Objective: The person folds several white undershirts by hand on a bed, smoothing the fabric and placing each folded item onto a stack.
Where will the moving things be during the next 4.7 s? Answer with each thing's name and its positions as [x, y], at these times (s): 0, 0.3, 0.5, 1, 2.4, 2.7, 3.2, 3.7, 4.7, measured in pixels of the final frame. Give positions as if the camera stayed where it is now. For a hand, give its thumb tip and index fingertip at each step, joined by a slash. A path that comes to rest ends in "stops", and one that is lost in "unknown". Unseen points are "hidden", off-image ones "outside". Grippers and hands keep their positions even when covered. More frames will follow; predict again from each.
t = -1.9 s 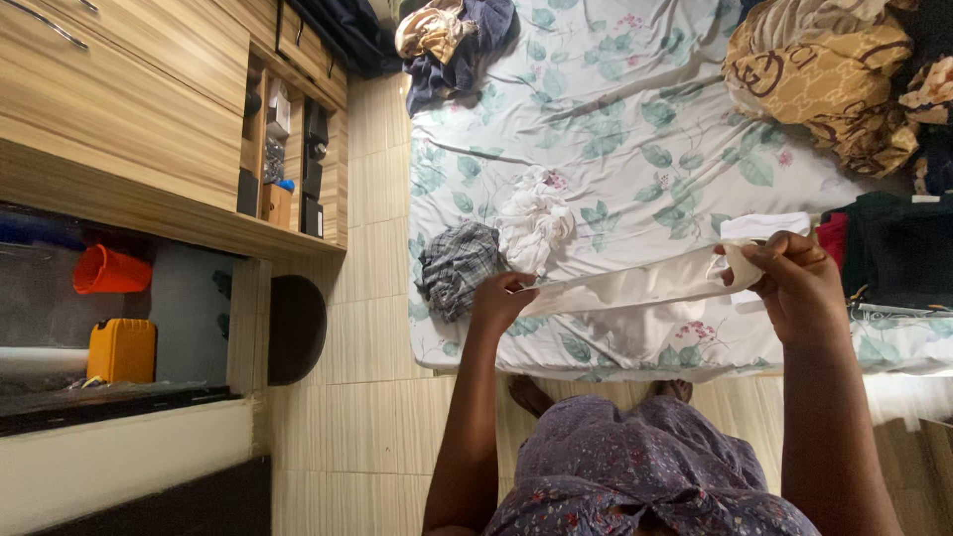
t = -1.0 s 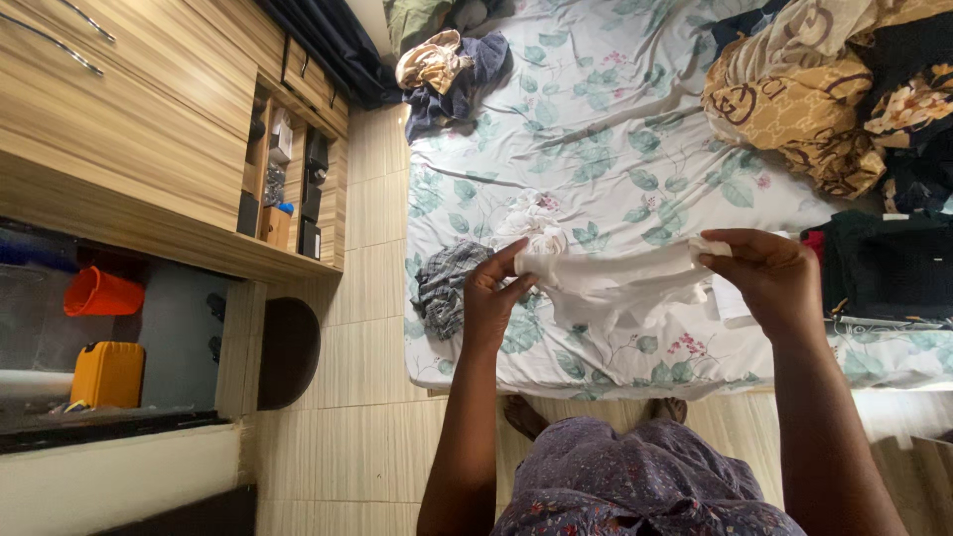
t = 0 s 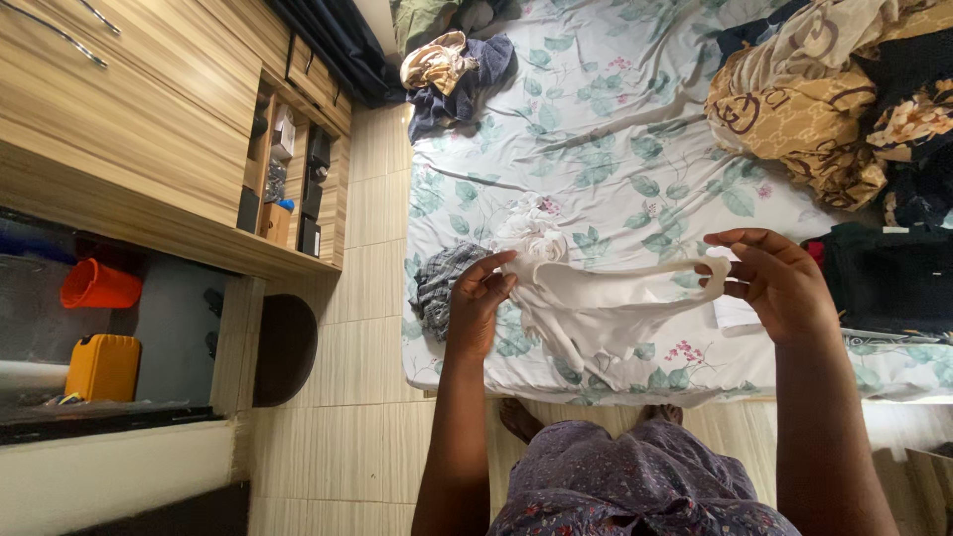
white undershirt: [610, 310] [608, 306] [604, 299] [631, 295] [632, 275] [643, 280] [658, 253] [662, 232] [624, 263]
left hand: [514, 282]/[510, 256] [516, 277]/[510, 250] [523, 281]/[518, 250] [512, 280]/[500, 276] [613, 275]/[597, 237] [609, 292]/[608, 282] [586, 275]/[587, 274] [609, 252]/[612, 240] [589, 336]/[596, 329]
right hand: [747, 248]/[730, 242] [728, 265]/[726, 245] [716, 278]/[715, 247] [751, 292]/[759, 287] [652, 270]/[661, 252] [681, 258]/[690, 243] [743, 224]/[752, 204] [720, 213]/[727, 197] [652, 320]/[647, 316]

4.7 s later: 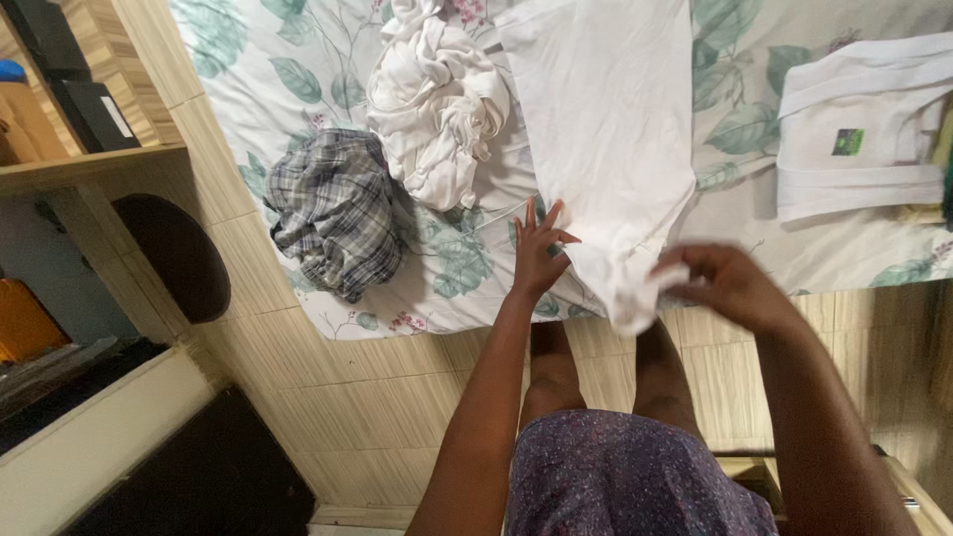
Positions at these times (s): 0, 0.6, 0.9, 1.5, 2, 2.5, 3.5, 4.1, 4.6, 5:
white undershirt: [610, 141] [614, 107] [616, 117] [617, 113] [616, 169] [615, 196] [617, 190] [616, 219] [615, 205] [622, 207]
left hand: [562, 255]/[571, 246] [581, 215]/[573, 207] [566, 206]/[563, 204] [581, 238]/[598, 198] [573, 278]/[589, 262] [555, 232]/[555, 229] [578, 257]/[607, 226] [558, 230]/[554, 217] [550, 213]/[543, 213] [544, 224]/[534, 221]
right hand: [665, 294]/[655, 278] [631, 219]/[662, 177] [681, 184]/[682, 171] [661, 222]/[635, 183] [676, 260]/[656, 252] [671, 206]/[674, 191] [663, 251]/[626, 218] [669, 211]/[670, 204] [668, 206]/[677, 183] [621, 245]/[618, 205]

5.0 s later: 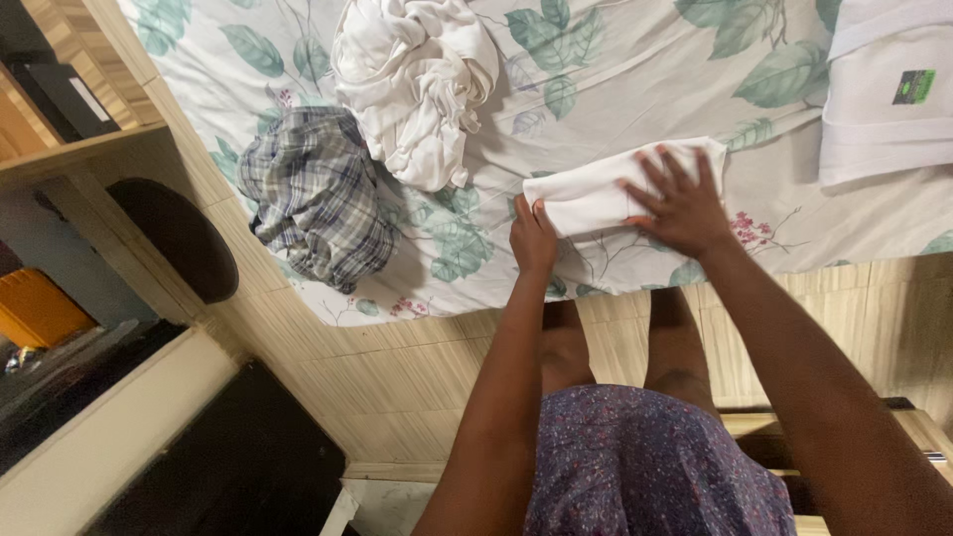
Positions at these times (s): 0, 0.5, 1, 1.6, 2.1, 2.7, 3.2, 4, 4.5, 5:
white undershirt: [622, 188] [620, 192] [736, 183] [887, 80] [891, 42] [919, 86] stops
white undershirt: [415, 85] [415, 85] [415, 85] [415, 85] [415, 85] [415, 85] [415, 85] [497, 357] [657, 439] outside
left hand: [540, 201]/[529, 197] [555, 223]/[575, 232] [683, 154]/[684, 147] [823, 98]/[784, 86] [768, 95]/[759, 98] [652, 173]/[643, 153] [456, 196]/[459, 181] [475, 353]/[485, 301] [583, 480]/[594, 403] outside
right hand: [624, 224]/[621, 178] [652, 187]/[702, 164] [765, 228]/[782, 179] [868, 162]/[880, 127] [821, 122]/[911, 61] [672, 168]/[683, 122] [435, 165]/[429, 125] [567, 331]/[551, 326] [711, 398]/[691, 341] outside

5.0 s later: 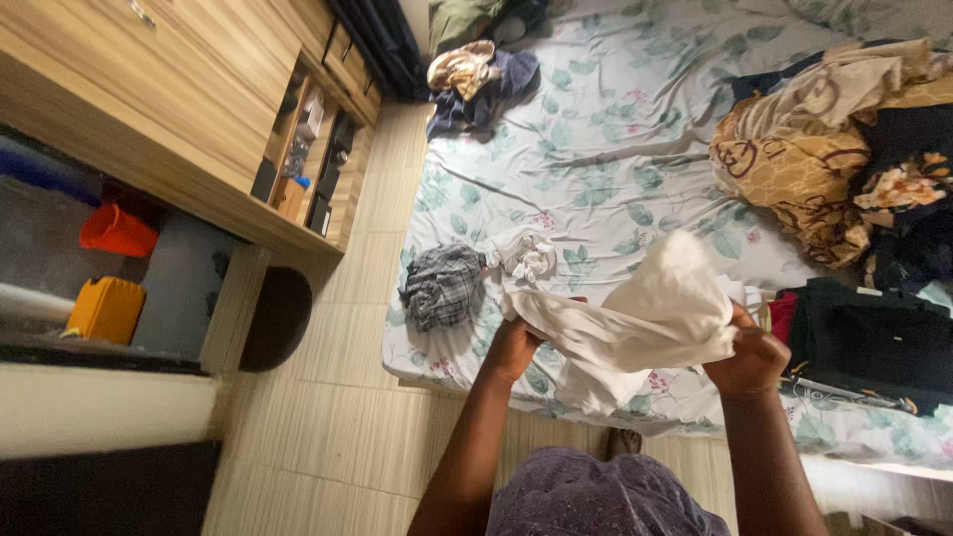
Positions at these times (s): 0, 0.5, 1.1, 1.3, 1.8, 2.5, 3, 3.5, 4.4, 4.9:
white undershirt: [637, 325] [563, 361] [507, 461] [523, 423] [516, 408] [489, 428] [549, 449] [582, 461] [559, 423] [596, 443]
left hand: [539, 305]/[562, 301] [515, 346]/[524, 335] [496, 395]/[505, 374] [479, 391]/[488, 374] [491, 398]/[492, 396] [494, 416]/[504, 416] [547, 446]/[562, 443] [490, 404]/[502, 391] [581, 417]/[606, 411] [419, 369]/[438, 342]
right hand: [750, 335]/[703, 292] [670, 337]/[683, 303] [531, 417]/[539, 389] [579, 389]/[580, 363] [518, 384]/[521, 365] [614, 400]/[611, 391] [584, 420]/[579, 408] [575, 429]/[577, 419] [490, 388]/[512, 394] [553, 376]/[559, 378]

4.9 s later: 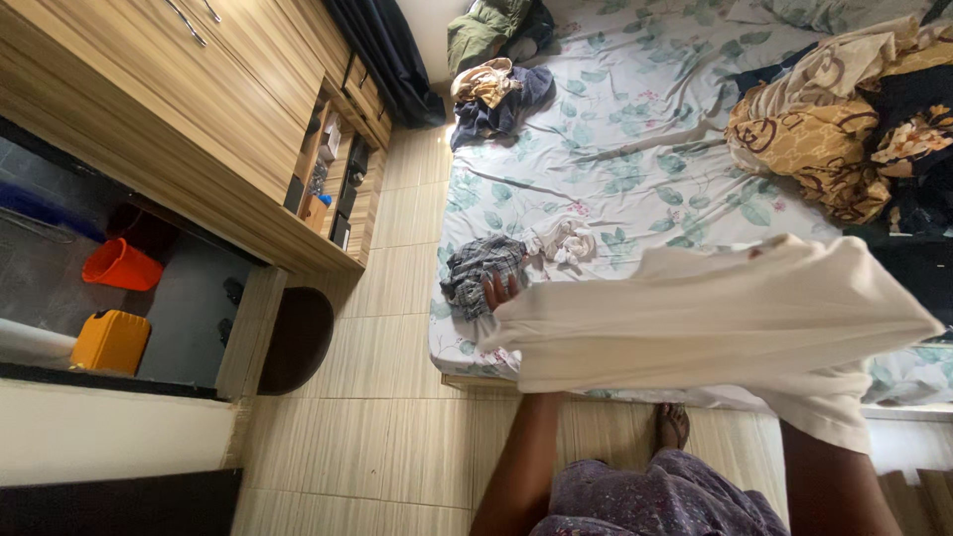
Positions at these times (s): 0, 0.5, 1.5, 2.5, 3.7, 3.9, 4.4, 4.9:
white undershirt: [715, 320] [626, 373] [652, 325] [636, 318] [688, 318] [641, 384] [635, 314] [640, 316]
left hand: [538, 283]/[550, 259] [603, 332]/[612, 324] [579, 314]/[581, 312] [540, 280]/[545, 273] [465, 296]/[488, 276] [499, 308]/[533, 295] [510, 287]/[542, 275] [529, 297]/[552, 286]
right hand: [667, 266]/[666, 275] [586, 334]/[582, 346] [705, 271]/[699, 275] [740, 277]/[740, 267] [788, 235]/[787, 224] [741, 250]/[736, 244] [713, 279]/[692, 276] [828, 269]/[751, 246]

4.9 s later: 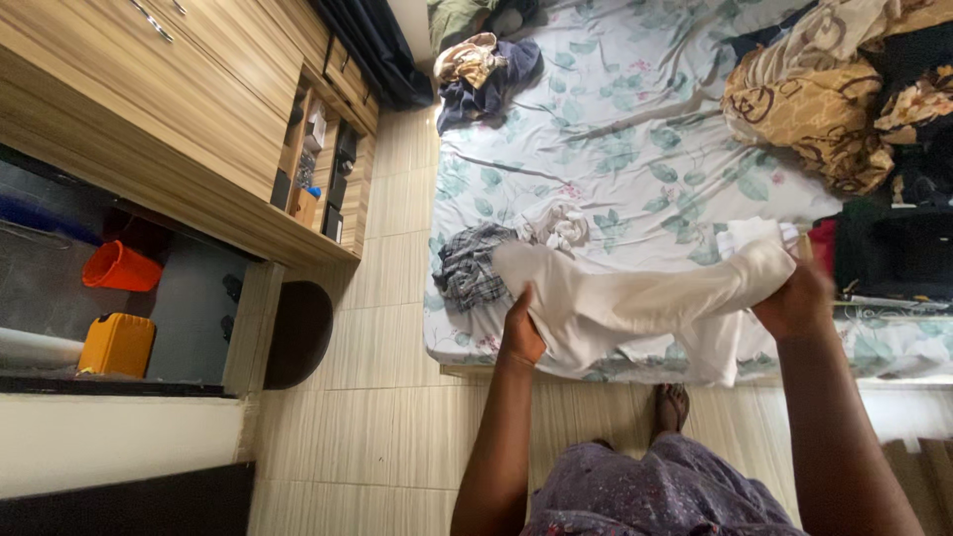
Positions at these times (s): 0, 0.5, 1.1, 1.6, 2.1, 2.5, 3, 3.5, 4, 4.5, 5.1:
white undershirt: [640, 301] [654, 282] [661, 245] [676, 214] [657, 190] [646, 258] [647, 270] [641, 273] [643, 289] [643, 262] [649, 247]
left hand: [521, 285]/[547, 269] [518, 275]/[521, 272] [532, 257]/[524, 244] [555, 254]/[548, 228] [546, 219]/[548, 191] [549, 308]/[561, 290] [559, 292]/[546, 300] [547, 305]/[547, 311] [565, 330]/[547, 337] [550, 306]/[525, 301] [541, 265]/[542, 252]
right hand: [849, 246]/[762, 220] [827, 226]/[847, 180] [820, 180]/[816, 158] [781, 198]/[777, 170] [764, 206]/[764, 188] [731, 309]/[723, 289] [706, 301]/[715, 308] [731, 287]/[730, 292] [709, 334]/[729, 343] [727, 287]/[750, 272] [748, 268]/[752, 259]

